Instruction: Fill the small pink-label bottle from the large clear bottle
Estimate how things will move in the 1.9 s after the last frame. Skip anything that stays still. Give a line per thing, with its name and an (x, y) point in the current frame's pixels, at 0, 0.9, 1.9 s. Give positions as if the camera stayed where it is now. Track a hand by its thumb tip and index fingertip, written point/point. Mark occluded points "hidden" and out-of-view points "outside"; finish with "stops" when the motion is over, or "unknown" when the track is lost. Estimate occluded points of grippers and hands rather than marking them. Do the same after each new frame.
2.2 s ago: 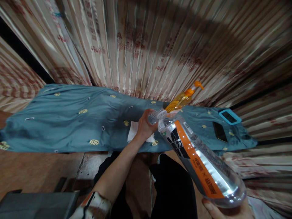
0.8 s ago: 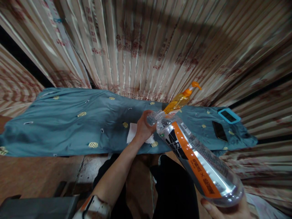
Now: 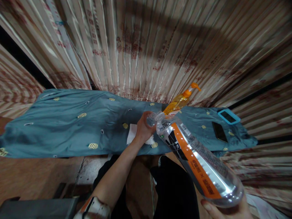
right hand: (197, 192)/(221, 171) (196, 191)/(223, 167) (206, 183)/(222, 165)

